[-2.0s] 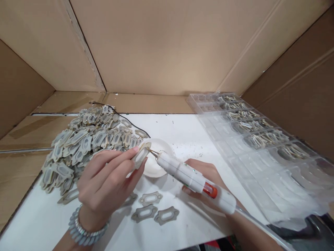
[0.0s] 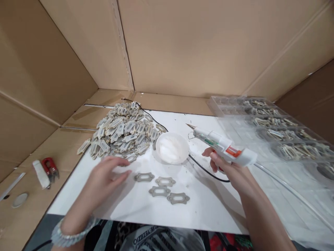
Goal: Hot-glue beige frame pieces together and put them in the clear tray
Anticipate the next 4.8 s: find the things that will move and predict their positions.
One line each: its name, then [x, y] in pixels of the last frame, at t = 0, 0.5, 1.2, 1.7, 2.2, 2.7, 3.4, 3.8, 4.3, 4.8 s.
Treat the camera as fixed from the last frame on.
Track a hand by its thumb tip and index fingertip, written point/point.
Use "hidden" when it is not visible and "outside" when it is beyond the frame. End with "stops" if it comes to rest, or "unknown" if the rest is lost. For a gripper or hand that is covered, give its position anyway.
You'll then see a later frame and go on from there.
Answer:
white hot glue gun: [223, 146] [226, 146] [221, 175] [213, 174] [212, 172] [211, 171] [209, 169] [212, 156] [235, 157] [236, 152]
beige frame piece: [144, 177] [151, 158] [163, 136] [166, 138] [165, 138] [166, 137] [164, 136] [160, 138] [164, 136] [164, 137]
left hand: [125, 166]/[124, 162] [148, 159]/[151, 157] [160, 139]/[163, 142] [162, 141]/[165, 143] [161, 141]/[165, 145] [161, 141]/[166, 145] [160, 140]/[165, 145] [161, 140]/[159, 134] [166, 139]/[158, 130] [168, 143]/[160, 143]
right hand: [206, 151]/[205, 158] [208, 150]/[207, 157] [198, 171]/[207, 178] [197, 171]/[201, 176] [197, 168]/[205, 179] [197, 166]/[200, 176] [196, 166]/[204, 177] [199, 159]/[204, 166] [217, 164]/[207, 166] [228, 165]/[214, 170]

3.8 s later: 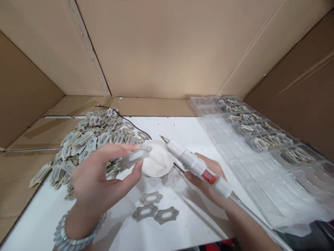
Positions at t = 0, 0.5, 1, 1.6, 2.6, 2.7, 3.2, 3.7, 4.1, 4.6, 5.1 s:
white hot glue gun: [196, 166] [217, 166] [218, 161] [213, 166] [217, 156] [215, 156] [215, 152] [203, 179] [199, 182] stops
beige frame piece: [137, 155] [143, 152] [144, 152] [140, 151] [181, 183] [180, 183] [178, 186] [140, 147] [141, 151] [143, 155] [142, 156]
left hand: [138, 159]/[132, 155] [144, 155]/[131, 149] [148, 158]/[136, 163] [146, 157]/[123, 156] [175, 169]/[187, 178] [176, 173]/[188, 176] [173, 176]/[181, 171] [141, 154]/[132, 137] [143, 159]/[134, 145] [145, 162]/[141, 151] [143, 162]/[139, 152]
right hand: [183, 170]/[189, 177] [201, 178]/[192, 178] [212, 178]/[199, 182] [211, 195]/[200, 197] [193, 184]/[188, 169] [192, 185]/[187, 170] [196, 173]/[187, 164] [180, 187]/[191, 186] [178, 188]/[190, 191] [181, 185]/[194, 191] [180, 184]/[196, 189]

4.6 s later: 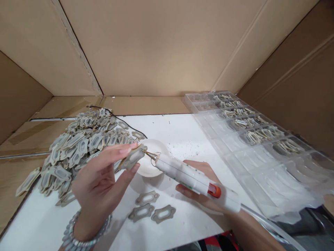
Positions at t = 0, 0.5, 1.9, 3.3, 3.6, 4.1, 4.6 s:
white hot glue gun: [194, 179] [195, 179] [200, 156] [203, 152] [205, 153] [207, 150] [193, 175]
beige frame piece: [132, 158] [132, 158] [73, 139] hidden hidden hidden hidden
beige frame piece: [141, 213] [141, 213] [141, 213] [154, 168] [174, 171] [172, 165] [134, 151]
left hand: [137, 164]/[129, 153] [135, 163]/[127, 155] [67, 140]/[44, 131] [151, 172]/[151, 162] [173, 173]/[164, 165] [167, 165]/[166, 158] [135, 151]/[134, 144]
right hand: [176, 184]/[189, 189] [175, 183]/[191, 187] [179, 165]/[187, 170] [180, 170]/[182, 164] [178, 175]/[178, 165] [183, 167]/[181, 159] [174, 182]/[188, 183]

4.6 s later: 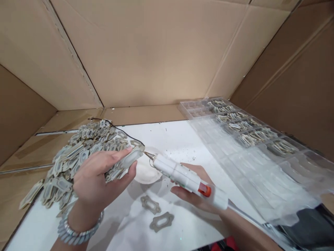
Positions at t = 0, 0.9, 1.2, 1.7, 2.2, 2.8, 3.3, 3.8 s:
white hot glue gun: [187, 179] [182, 180] [182, 180] [182, 180] [182, 180] [188, 161] [200, 158] [199, 158]
beige frame piece: [130, 158] [130, 159] [133, 158] [133, 157] [133, 156] [134, 157] [166, 178] [170, 181]
left hand: [132, 158]/[131, 152] [132, 162]/[133, 158] [133, 163]/[132, 165] [131, 164]/[134, 167] [130, 165]/[132, 167] [131, 164]/[133, 168] [167, 187]/[154, 175] [160, 168]/[170, 182]
right hand: [169, 187]/[183, 187] [167, 186]/[182, 190] [167, 186]/[183, 189] [166, 187]/[183, 191] [167, 186]/[183, 189] [173, 173]/[182, 173] [172, 183]/[178, 173] [178, 185]/[178, 174]

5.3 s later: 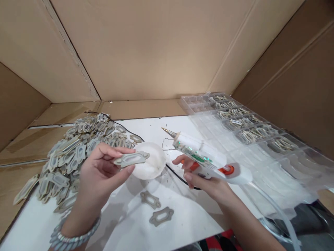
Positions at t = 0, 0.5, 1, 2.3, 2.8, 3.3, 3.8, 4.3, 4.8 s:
white hot glue gun: [209, 159] [202, 156] [203, 158] [183, 182] [184, 181] [184, 178] [183, 176] [189, 157] [188, 159]
beige frame piece: [132, 159] [159, 173] [147, 158] [135, 153] [135, 152] [136, 152] [135, 152] [99, 147] [64, 143]
left hand: [138, 163]/[119, 158] [159, 181]/[143, 177] [144, 168]/[142, 168] [127, 165]/[133, 164] stops
right hand: [180, 173]/[176, 168] [176, 170]/[178, 170] [174, 170]/[177, 171] [176, 181]/[180, 189] [174, 181]/[181, 190] [171, 181]/[184, 187] [170, 181]/[184, 186] [176, 165]/[192, 172] [175, 168]/[189, 174]

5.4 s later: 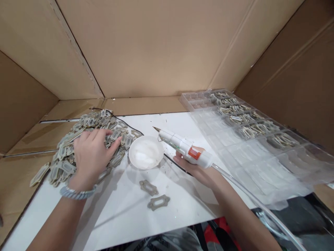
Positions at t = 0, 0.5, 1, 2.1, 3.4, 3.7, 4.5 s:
white hot glue gun: [185, 148] [184, 148] [187, 153] [174, 171] [173, 170] [181, 152] [187, 147]
beige frame piece: [149, 187] [150, 189] [136, 156] [130, 148] [128, 147] [129, 155] [159, 165]
left hand: [117, 138]/[115, 138] [142, 188]/[154, 183] [130, 161]/[131, 163] [126, 154]/[127, 157] [124, 153]/[126, 157] [130, 158]/[126, 150] [163, 168]/[149, 158]
right hand: [173, 158]/[185, 163] [171, 158]/[186, 162] [170, 160]/[181, 166] [168, 173]/[172, 179] [169, 173]/[177, 179] [168, 159]/[176, 163] [164, 166]/[169, 160]

